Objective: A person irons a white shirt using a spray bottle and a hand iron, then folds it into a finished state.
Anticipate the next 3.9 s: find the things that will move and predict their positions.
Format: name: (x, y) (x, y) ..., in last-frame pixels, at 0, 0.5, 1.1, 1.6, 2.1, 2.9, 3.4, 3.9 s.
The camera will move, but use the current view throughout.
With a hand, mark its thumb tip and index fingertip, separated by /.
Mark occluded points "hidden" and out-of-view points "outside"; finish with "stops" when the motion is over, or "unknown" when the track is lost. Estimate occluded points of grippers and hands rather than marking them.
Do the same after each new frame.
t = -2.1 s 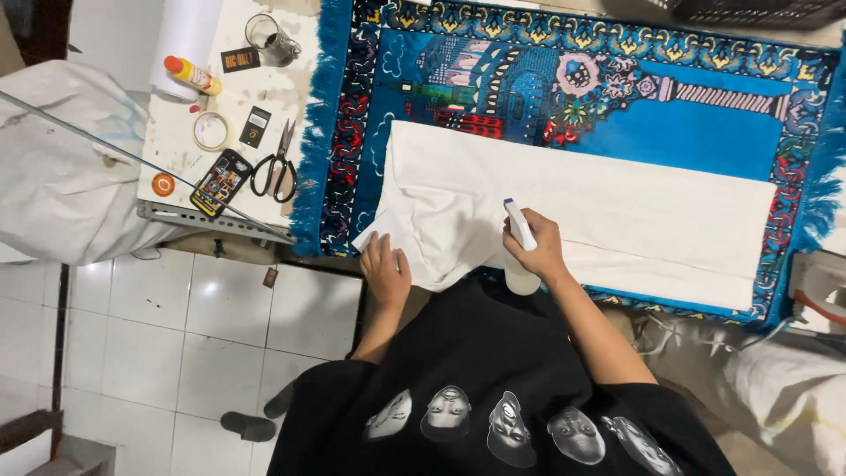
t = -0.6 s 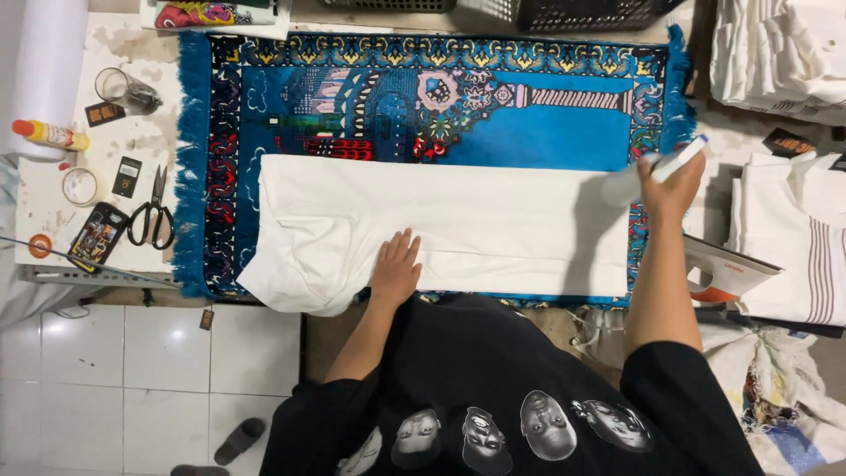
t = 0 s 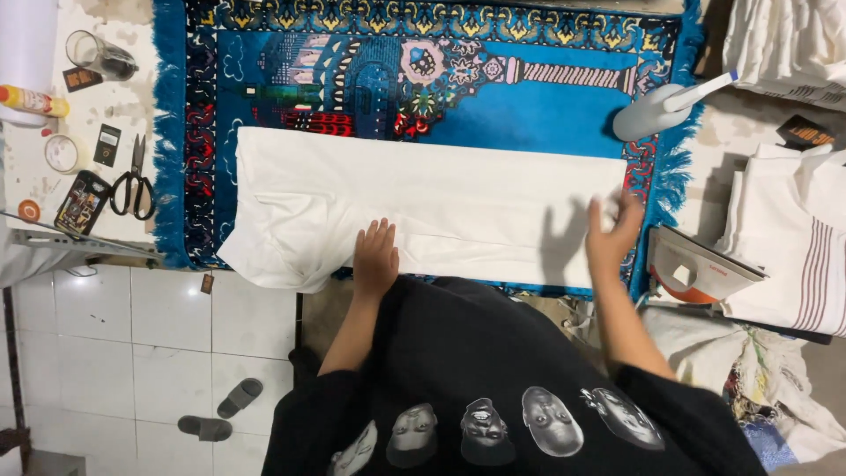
iron with orange handle: (698, 268) (704, 270) (579, 207) (583, 217) (584, 199) (531, 174) (486, 166) (418, 151)
left hand: (395, 248)/(395, 225) (424, 239)/(426, 212) (444, 236)/(447, 211) (443, 238)/(447, 213) (438, 240)/(441, 217) (431, 258)/(437, 231) (375, 226)/(361, 199) (372, 233)/(362, 203)
right hand: (594, 202)/(623, 192) (670, 275)/(692, 278) (581, 207)/(594, 198) (580, 225)/(584, 215) (584, 211)/(586, 195) (526, 187)/(528, 170) (475, 182)/(475, 161) (398, 161)/(398, 143)

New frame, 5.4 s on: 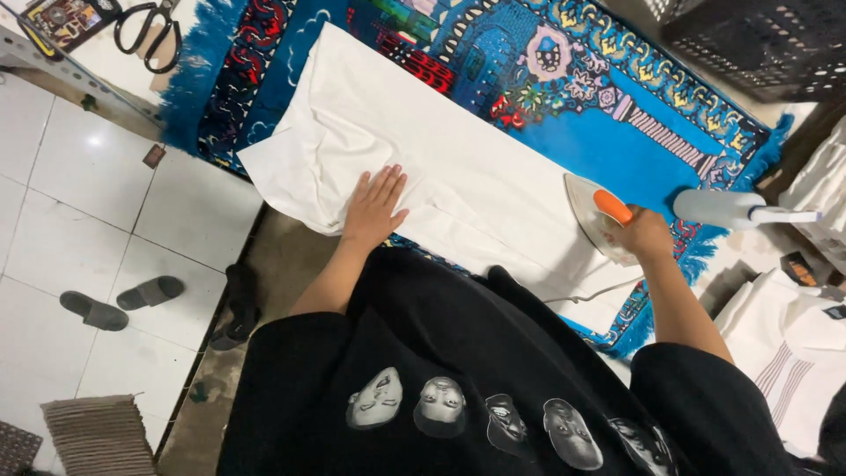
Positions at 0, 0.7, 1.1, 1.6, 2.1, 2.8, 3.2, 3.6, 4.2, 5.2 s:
white shirt: (449, 175) (449, 175) (449, 175) (449, 175) (449, 175) (449, 175) (449, 175) (449, 175) (449, 175) (471, 192)
iron with orange handle: (601, 216) (539, 191) (442, 136) (363, 96) (361, 75) (465, 162) (529, 246) (495, 233) (640, 272) (689, 340)
left hand: (410, 210)/(406, 176) (394, 215)/(385, 181) (391, 222)/(393, 191) (400, 222)/(398, 191) (397, 220)/(396, 190) (395, 222)/(397, 190) (392, 219)/(397, 191) (430, 225)/(441, 191) (435, 221)/(441, 190) (301, 202)/(283, 200)
right hand: (606, 228)/(619, 214) (546, 203)/(554, 189) (461, 158)/(465, 138) (391, 107)/(390, 93) (381, 89)/(388, 67) (475, 176)/(489, 167) (544, 266)/(546, 259) (509, 248)/(505, 235) (642, 273)/(654, 276) (669, 331)/(682, 343)

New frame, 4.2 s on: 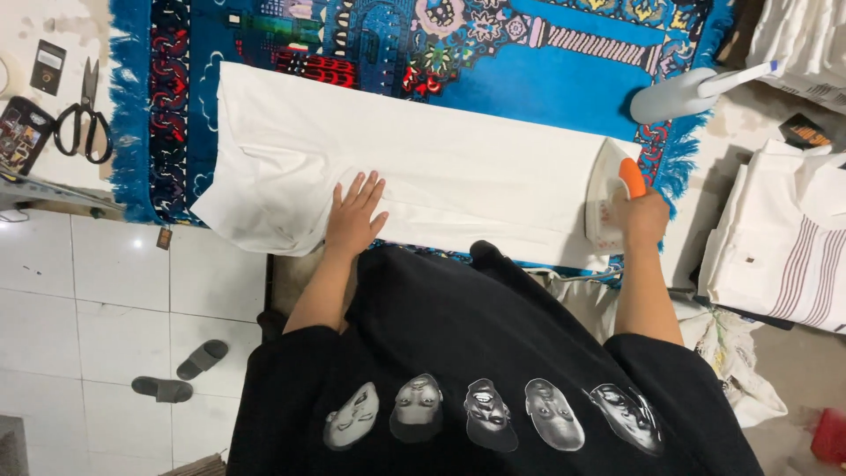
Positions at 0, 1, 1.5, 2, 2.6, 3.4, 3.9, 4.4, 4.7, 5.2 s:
white shirt: (420, 172) (430, 174) (434, 178) (421, 186) (443, 177) (435, 174) (436, 178) (418, 181) (401, 181) (442, 177)
iron with orange handle: (615, 194) (694, 248) (682, 250) stops
left hand: (387, 212)/(384, 181) (258, 236)/(248, 240) (235, 227)/(235, 233) (406, 268)/(415, 261) (295, 173)/(298, 139) (270, 79)/(244, 82) (382, 163)/(366, 126) (375, 223)/(338, 154) (300, 193)/(289, 176) (315, 208)/(307, 165)
right hand: (621, 195)/(637, 195) (674, 246)/(695, 254) (621, 288)/(654, 305) (453, 244)/(467, 205) (566, 209)/(575, 197) (571, 186)/(582, 185) (577, 187)/(591, 180) (332, 158)/(315, 142) (235, 168)/(226, 141) (411, 177)/(436, 146)

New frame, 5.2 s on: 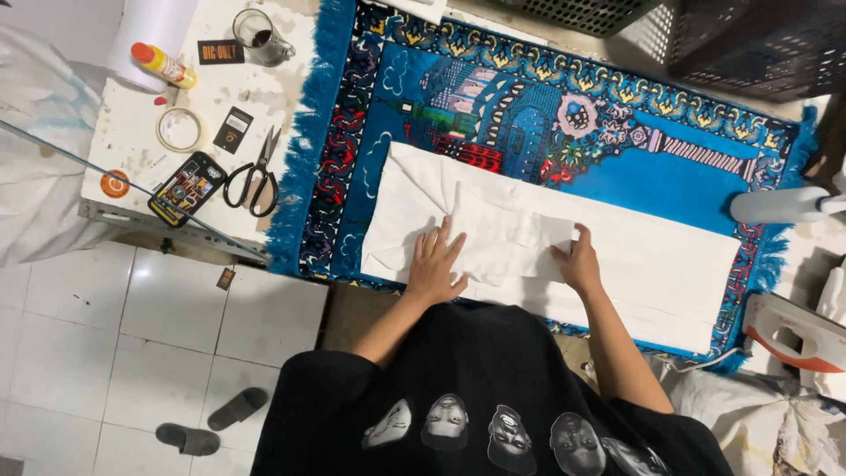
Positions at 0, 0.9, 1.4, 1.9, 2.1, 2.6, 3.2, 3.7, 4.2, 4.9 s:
white shirt: (549, 249) (549, 252) (544, 254) (536, 255) (540, 250) (535, 242) (565, 248) (561, 255) (569, 263) (569, 263)
left hand: (464, 273)/(466, 234) (491, 273)/(472, 226) (450, 287)/(438, 280) (461, 277)/(453, 269) (464, 283)/(464, 288) (496, 290)/(501, 264) (458, 177)/(454, 160) (447, 175)/(449, 163) (465, 210)/(459, 178) (480, 252)/(486, 222)
right hand: (552, 251)/(577, 226) (515, 209)/(520, 176) (430, 314)/(422, 307) (502, 172)/(498, 157) (497, 152)/(494, 144) (486, 147)/(477, 135) (489, 190)/(500, 161) (489, 194)/(490, 176) (464, 228)/(478, 193) (506, 301)/(517, 272)

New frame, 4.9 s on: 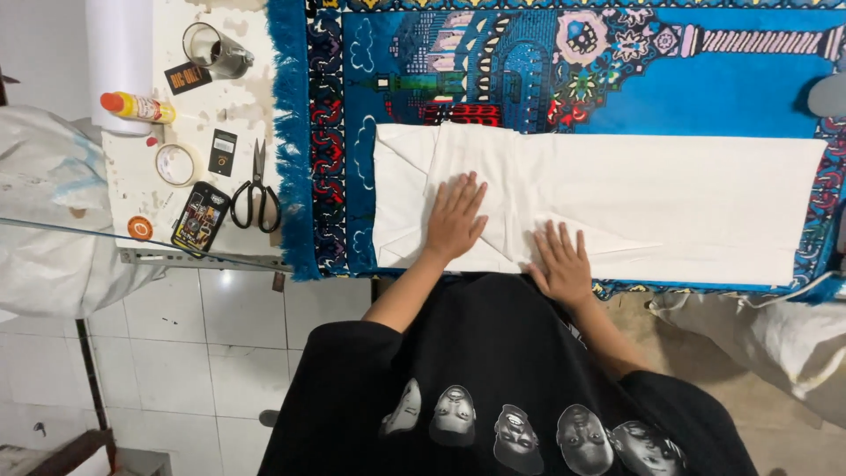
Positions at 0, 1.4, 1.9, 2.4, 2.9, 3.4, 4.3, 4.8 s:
white shirt: (592, 208) (551, 186) (551, 207) (513, 197) (516, 202) (518, 199) (512, 203) (518, 198)
left hand: (488, 217)/(487, 184) (531, 264)/(529, 238) (584, 212)/(574, 196) (568, 198)/(552, 185) (552, 222)/(539, 182) (576, 227)/(568, 191) (543, 186)/(532, 183) (560, 220)/(529, 185)
right hand: (525, 264)/(531, 230) (758, 216)/(773, 216) (699, 219)/(701, 192) (625, 247)/(652, 211) (613, 249)/(633, 216) (637, 201)/(666, 172) (554, 152)/(549, 136) (641, 192)/(670, 161)

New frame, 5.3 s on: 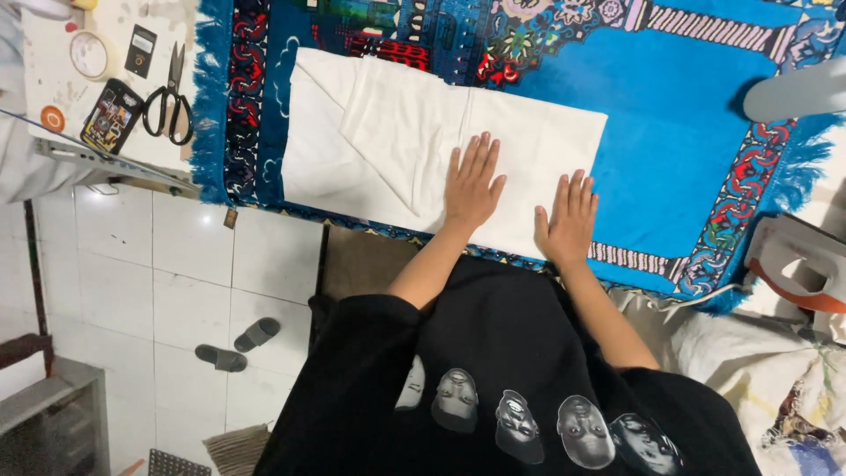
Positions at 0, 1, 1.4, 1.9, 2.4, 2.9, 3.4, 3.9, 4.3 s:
left hand: (504, 177)/(498, 142) (465, 135)/(464, 133) (468, 133)/(458, 117) (499, 132)/(488, 101) (496, 133)/(483, 101) (499, 199)/(490, 165) stops
right hand: (537, 207)/(563, 175) (547, 178)/(572, 143) (542, 182)/(564, 150) (556, 140)/(588, 110) (605, 147)/(632, 118) (578, 193)/(597, 166) (586, 114)/(593, 111) (602, 108)/(603, 97) (545, 182)/(566, 146)

